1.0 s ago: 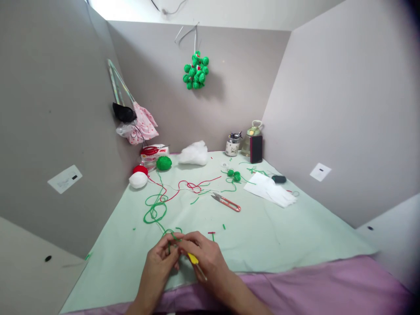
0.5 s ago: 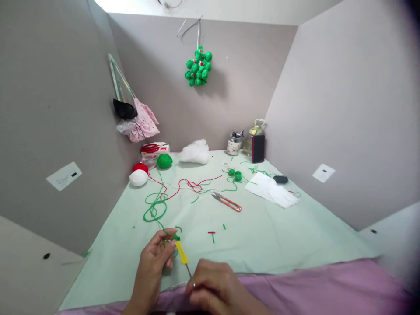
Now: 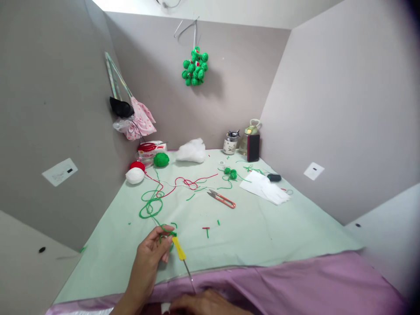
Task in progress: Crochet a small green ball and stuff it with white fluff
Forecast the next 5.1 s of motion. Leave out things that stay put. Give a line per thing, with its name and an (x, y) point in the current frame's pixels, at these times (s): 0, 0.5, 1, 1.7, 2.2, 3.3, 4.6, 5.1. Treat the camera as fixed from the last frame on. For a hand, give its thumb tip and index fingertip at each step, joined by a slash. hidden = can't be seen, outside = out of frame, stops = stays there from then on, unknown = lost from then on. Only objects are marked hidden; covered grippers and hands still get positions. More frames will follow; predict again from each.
yellow-handled crochet hook: (178, 249) (205, 239) (231, 263) (225, 226) (225, 214) (229, 220) (209, 259) (212, 256)
small green crochet piece with working yarn: (172, 234) (181, 216) (193, 224) stops
left hand: (174, 233)/(173, 230) (184, 218)/(179, 200) (195, 224)/(185, 199) (194, 222)/(194, 210) (193, 221)/(193, 207) (195, 221)/(195, 207) stops
right hand: outside (200, 247)/(195, 219) (208, 236)/(196, 231) (205, 222)/(196, 218) (215, 214)/(205, 220) (212, 218)/(202, 223) (201, 236)/(190, 230) (201, 232)/(192, 225)

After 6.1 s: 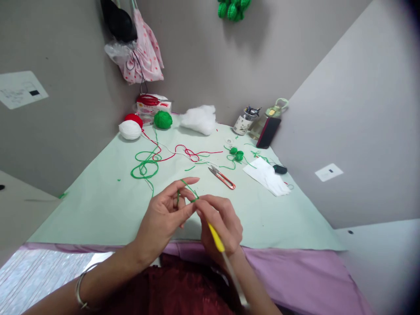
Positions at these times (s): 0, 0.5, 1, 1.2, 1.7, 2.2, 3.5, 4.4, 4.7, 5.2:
yellow-handled crochet hook: (216, 238) (244, 203) (217, 233) (247, 206) (238, 193) (247, 214) (247, 208) (210, 240) (249, 204) (255, 208)
right hand: (201, 213)/(193, 204) (222, 196)/(213, 197) (204, 207)/(194, 201) (220, 198)/(211, 196) (226, 191)/(214, 197) (219, 203)/(209, 199) (224, 203)/(212, 199) (204, 211)/(195, 203) (228, 198)/(216, 199) (229, 200)/(219, 198)

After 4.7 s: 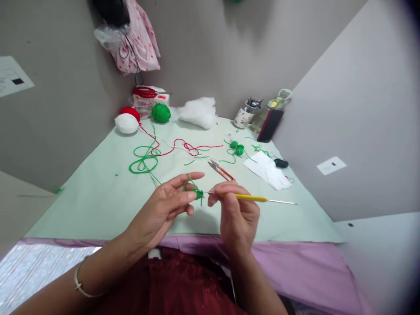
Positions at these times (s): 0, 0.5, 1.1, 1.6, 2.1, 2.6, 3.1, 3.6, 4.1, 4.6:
yellow-handled crochet hook: (249, 198) (255, 203) (241, 191) (239, 191) (217, 235) (239, 206) (240, 198) (240, 221) (240, 203) (239, 198)
right hand: (227, 192)/(215, 194) (228, 194)/(218, 193) (229, 188)/(219, 191) (225, 188)/(214, 191) (202, 209)/(194, 199) (211, 198)/(202, 193) (218, 191)/(209, 192) (211, 207)/(201, 198) (217, 195)/(207, 192) (220, 191)/(213, 190)

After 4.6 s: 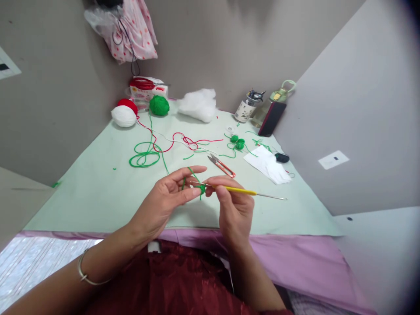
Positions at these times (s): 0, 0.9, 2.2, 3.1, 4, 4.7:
yellow-handled crochet hook: (239, 191) (249, 192) (245, 206) (239, 219) (241, 195) (244, 189)
right hand: (220, 184)/(212, 183) (230, 191)/(216, 190) (220, 193)/(211, 186) (215, 203)/(204, 197) (222, 189)/(211, 187) (221, 184)/(212, 183)

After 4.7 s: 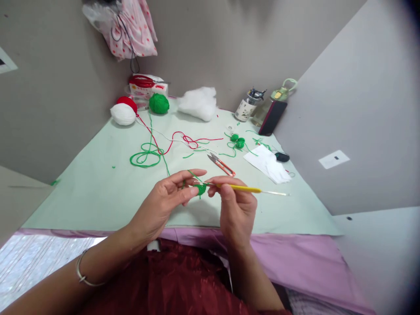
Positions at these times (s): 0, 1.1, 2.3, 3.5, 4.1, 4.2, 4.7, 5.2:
yellow-handled crochet hook: (243, 188) (249, 211) (241, 191) (239, 197) (241, 191) (240, 185) (217, 236) (208, 225)
right hand: (220, 183)/(211, 182) (221, 200)/(212, 194) (220, 186)/(211, 185) (217, 189)/(206, 186) (218, 184)/(210, 183) (224, 183)/(214, 183) (202, 204)/(194, 198) (200, 199)/(191, 190)

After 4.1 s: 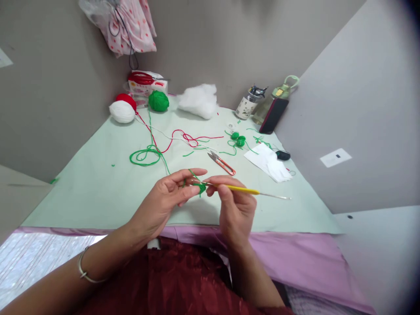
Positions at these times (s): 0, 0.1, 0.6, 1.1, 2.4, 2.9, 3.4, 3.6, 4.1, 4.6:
yellow-handled crochet hook: (241, 190) (241, 183) (218, 234) (209, 223) (244, 181) (250, 207) (218, 220) (249, 192) (245, 183) (239, 212)
left hand: (204, 186)/(206, 173) (201, 186)/(204, 173) (201, 182)/(200, 166) (201, 184)/(200, 167) (201, 186)/(204, 169) (199, 182)/(204, 172) (203, 182)/(208, 175) (201, 183)/(203, 169) (202, 186)/(204, 172) (201, 188)/(202, 173)
right hand: (219, 183)/(210, 182) (224, 181)/(214, 181) (202, 203)/(194, 196) (200, 197)/(191, 188) (231, 181)/(219, 183) (221, 195)/(210, 188) (206, 196)/(199, 188) (224, 187)/(214, 185) (230, 182)/(218, 183) (211, 198)/(200, 190)

